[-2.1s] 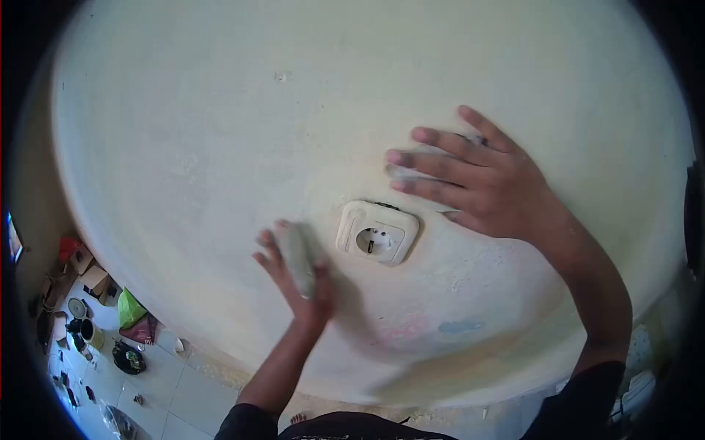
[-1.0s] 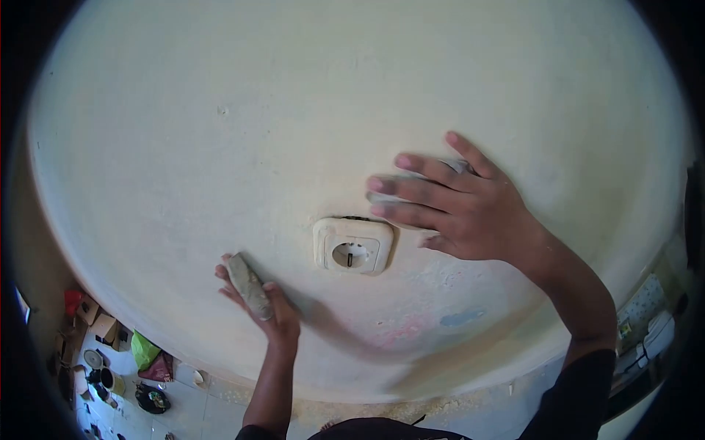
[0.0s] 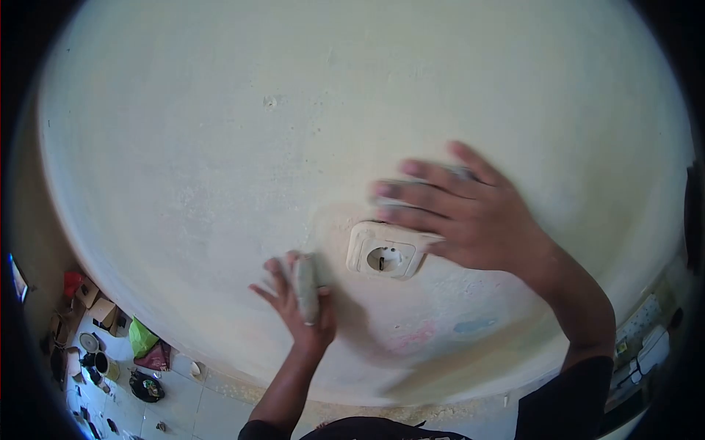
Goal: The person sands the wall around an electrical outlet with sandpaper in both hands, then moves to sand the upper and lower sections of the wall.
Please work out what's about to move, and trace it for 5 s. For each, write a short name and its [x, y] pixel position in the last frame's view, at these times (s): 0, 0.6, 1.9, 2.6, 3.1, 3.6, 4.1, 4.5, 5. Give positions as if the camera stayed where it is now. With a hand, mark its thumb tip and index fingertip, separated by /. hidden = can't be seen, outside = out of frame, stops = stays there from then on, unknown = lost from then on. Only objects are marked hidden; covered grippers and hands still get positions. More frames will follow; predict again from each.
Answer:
folded gray-brown sandpaper: [304, 288] [298, 227] [423, 13] outside outside [603, 23] [610, 25] [640, 81] [641, 135]
folded pale gray sandpaper: [419, 192] [470, 231] [484, 150] [551, 35] [623, 60] [639, 104] [653, 142] [659, 160] [647, 185]
left hand: [320, 287]/[288, 259] [325, 228]/[295, 181] [453, 44]/outside outside outside [608, 38]/[607, 2] [618, 43]/[610, 6] [640, 98]/[643, 70] [638, 147]/[648, 122]
right hand: [423, 246]/[394, 211] [453, 263]/[447, 226] [479, 193]/[476, 142] [536, 62]/[541, 21] [612, 68]/[622, 52] [629, 111]/[643, 99] [644, 153]/[654, 135] [650, 168]/[661, 155] [637, 195]/[650, 180]

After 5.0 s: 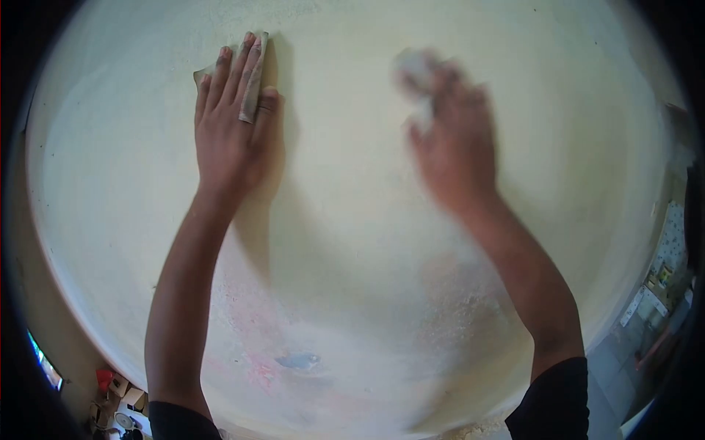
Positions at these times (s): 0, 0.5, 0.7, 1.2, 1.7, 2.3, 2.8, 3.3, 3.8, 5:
folded gray-brown sandpaper: [249, 76] [232, 120] [254, 194] [280, 279] [340, 274] [440, 295] [425, 294] [458, 282] [547, 259] [593, 143]
folded pale gray sandpaper: [420, 86] [380, 153] [433, 138] [412, 277] [541, 226] [499, 286] [544, 249] [588, 228] [575, 245] [611, 135]
left hand: [270, 86]/[262, 41] [253, 130]/[240, 83] [274, 207]/[254, 159] [298, 285]/[272, 247] [372, 273]/[317, 241] [462, 295]/[412, 272] [444, 298]/[401, 273] [480, 278]/[432, 264] [559, 257]/[532, 241] unknown
right hand: [412, 120]/[414, 73] [390, 189]/[366, 146] [411, 176]/[413, 126] [411, 301]/[395, 279] [520, 253]/[527, 220] [489, 303]/[491, 278] [527, 272]/[544, 242] [575, 243]/[583, 220] [565, 266]/[569, 242] [608, 156]/[612, 133]

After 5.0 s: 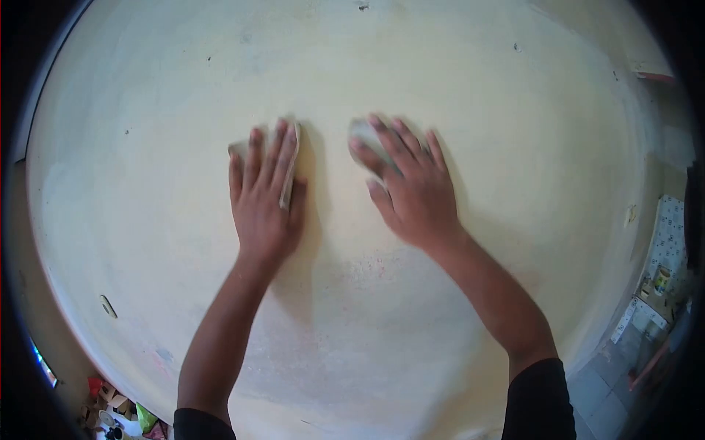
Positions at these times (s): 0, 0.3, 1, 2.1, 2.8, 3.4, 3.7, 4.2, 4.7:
folded gray-brown sandpaper: [281, 181] [290, 136] [246, 44] [201, 150] [271, 262] [249, 153] [286, 84] [320, 45] [309, 28]
folded pale gray sandpaper: [373, 143] [393, 93] [387, 33] [269, 34] [260, 35] outside [401, 11] [459, 13] [413, 24]
right hand: [380, 179]/[368, 140] [388, 123]/[387, 86] [375, 59]/[380, 29] [263, 57]/[264, 25] [255, 60]/[254, 31] [361, 17]/outside [402, 35]/[401, 10] [455, 29]/[456, 7] [420, 47]/[413, 19]

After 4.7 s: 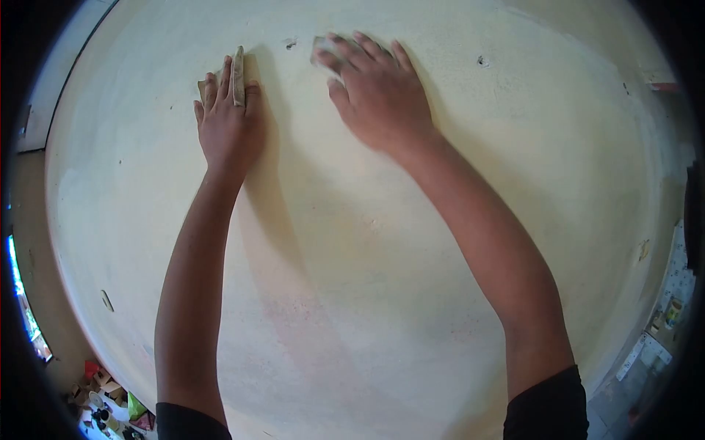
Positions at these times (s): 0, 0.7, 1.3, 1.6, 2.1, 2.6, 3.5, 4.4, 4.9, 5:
folded gray-brown sandpaper: [236, 78] [249, 85] [233, 61] [231, 56] [272, 50] [351, 114] [337, 274] [236, 336] [221, 353] [246, 368]
folded pale gray sandpaper: [331, 56] [340, 52] [377, 21] [390, 29] [480, 48] [502, 97] [453, 217] [377, 303] [402, 356] [374, 381]
left hand: [251, 83]/[237, 54] [266, 95]/[248, 64] [251, 77]/[240, 47] [249, 65]/[236, 37] [285, 61]/[274, 29] [364, 128]/[364, 83] [358, 287]/[335, 244] [249, 342]/[224, 318] [235, 353]/[211, 334] [263, 371]/[235, 351]
right hand: [339, 81]/[333, 50] [341, 77]/[339, 46] [374, 36]/[378, 12] [386, 47]/[390, 22] [470, 66]/[480, 39] [489, 114]/[499, 84] [454, 254]/[455, 210] [356, 334]/[357, 300] [377, 366]/[397, 341] [353, 389]/[369, 368]

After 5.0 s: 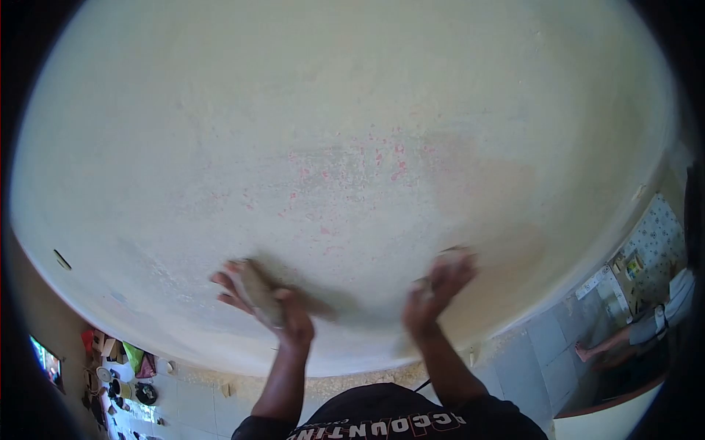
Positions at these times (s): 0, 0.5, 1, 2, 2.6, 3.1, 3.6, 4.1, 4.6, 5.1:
folded gray-brown sandpaper: [257, 291] [299, 280] [310, 262] [354, 288] [386, 266] [427, 256] [462, 247] [359, 269] [459, 180] [550, 135]
folded pale gray sandpaper: [445, 271] [411, 253] [522, 214] [549, 236] [491, 251] [561, 209] [574, 205] [534, 221] [536, 193] [613, 121]
left hand: [286, 290]/[231, 266] [338, 280]/[266, 252] [343, 260]/[273, 232] [380, 281]/[330, 258] [406, 264]/[373, 229] unknown
right hand: [414, 285]/[435, 253] [392, 278]/[393, 243] [496, 240]/[507, 203] [529, 245]/[540, 218] [480, 265]/[486, 235] [544, 229]/[555, 198] [554, 217]/[570, 188] [511, 236]/[530, 210] [520, 216]/[536, 180] [597, 152]/[614, 118]

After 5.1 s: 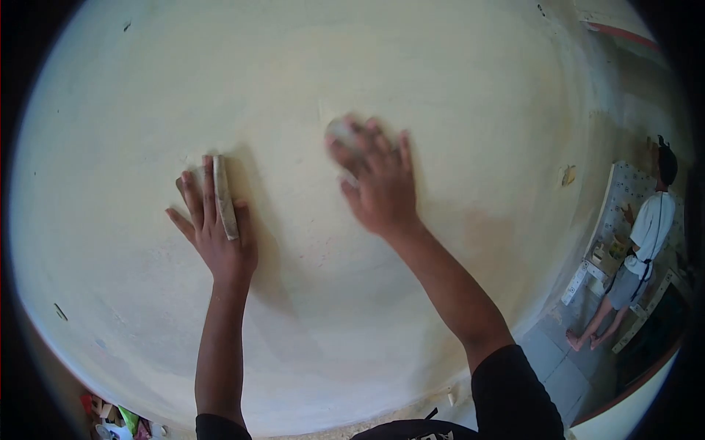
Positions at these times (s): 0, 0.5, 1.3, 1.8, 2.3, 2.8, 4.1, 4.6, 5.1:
folded gray-brown sandpaper: [210, 213] [242, 160] [176, 146] [151, 171] [150, 175] [161, 162] [247, 96] [330, 65] [395, 151]
folded pale gray sandpaper: [347, 142] [412, 98] [312, 30] [278, 55] [290, 54] [236, 120] [435, 57] [490, 70] [479, 162]
right hand: [344, 183]/[333, 142] [385, 131]/[395, 85] [299, 61]/[300, 24] [274, 85]/[271, 46] [276, 83]/[283, 44] [246, 152]/[221, 116] [415, 91]/[417, 50] [479, 86]/[488, 57] [460, 188]/[469, 155]

